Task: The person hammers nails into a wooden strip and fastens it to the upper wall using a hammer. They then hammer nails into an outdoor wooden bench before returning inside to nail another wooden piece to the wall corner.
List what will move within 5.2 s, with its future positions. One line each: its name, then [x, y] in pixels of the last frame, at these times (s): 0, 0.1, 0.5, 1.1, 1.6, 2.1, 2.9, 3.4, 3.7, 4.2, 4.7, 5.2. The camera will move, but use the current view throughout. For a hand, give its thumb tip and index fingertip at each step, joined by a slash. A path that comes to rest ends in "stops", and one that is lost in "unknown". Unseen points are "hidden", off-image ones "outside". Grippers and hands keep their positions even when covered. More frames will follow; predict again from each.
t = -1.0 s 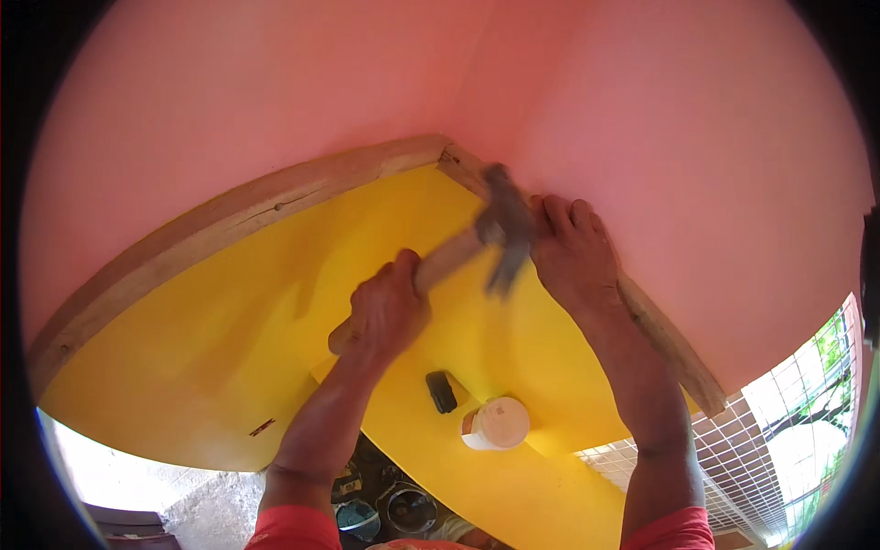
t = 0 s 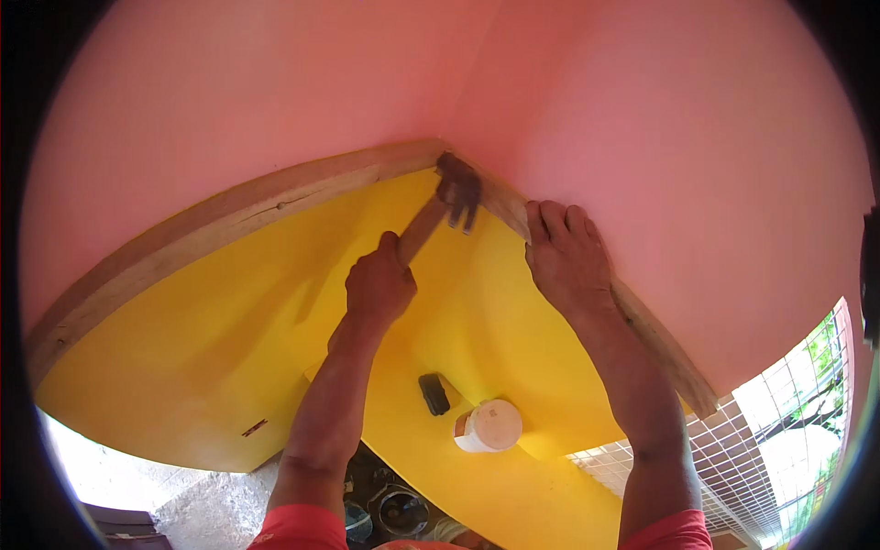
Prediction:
claw hammer with wooden handle: [421, 228] [464, 258] [450, 250] [311, 496] [253, 518] [231, 525] outside outside outside outside outside outside
left hand: [405, 267]/[400, 256] [419, 279]/[415, 265] [412, 270]/[410, 257] [305, 515]/[298, 505] [242, 540]/[240, 533] [224, 529]/[224, 519] outside outside outside outside outside outside
right hand: [550, 238]/[545, 210] [555, 238]/[549, 210] [556, 238]/[551, 207] [515, 212]/[518, 197] [479, 199]/[492, 181] [540, 266]/[583, 237] [651, 382]/[700, 367] outside outside outside outside outside

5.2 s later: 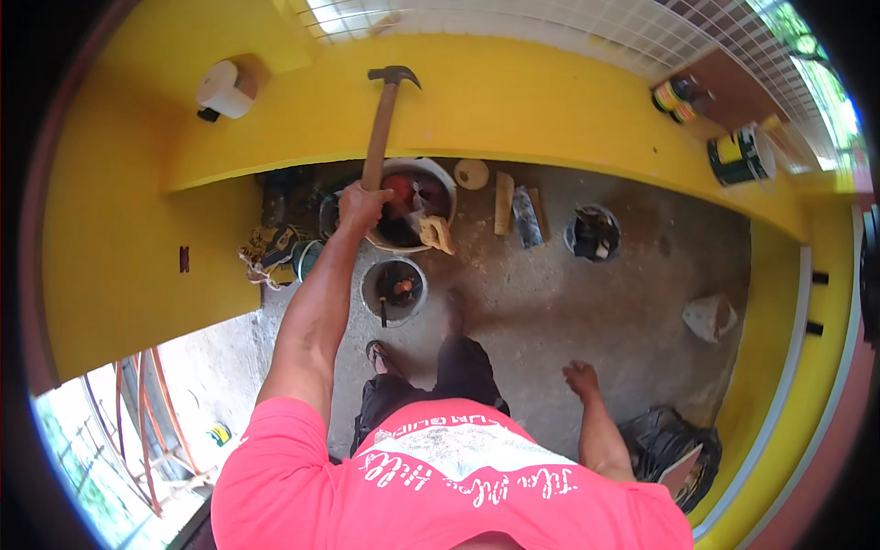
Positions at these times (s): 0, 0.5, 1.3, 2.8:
claw hammer with wooden handle: [380, 135] [373, 131] [351, 149] [351, 149]
left hand: [391, 191]/[377, 193] [387, 197]/[365, 184] [317, 486]/[319, 489] [169, 442]/[174, 441]
right hand: [565, 370]/[572, 361] [567, 338]/[573, 331] [358, 355]/[365, 342] [193, 370]/[197, 357]

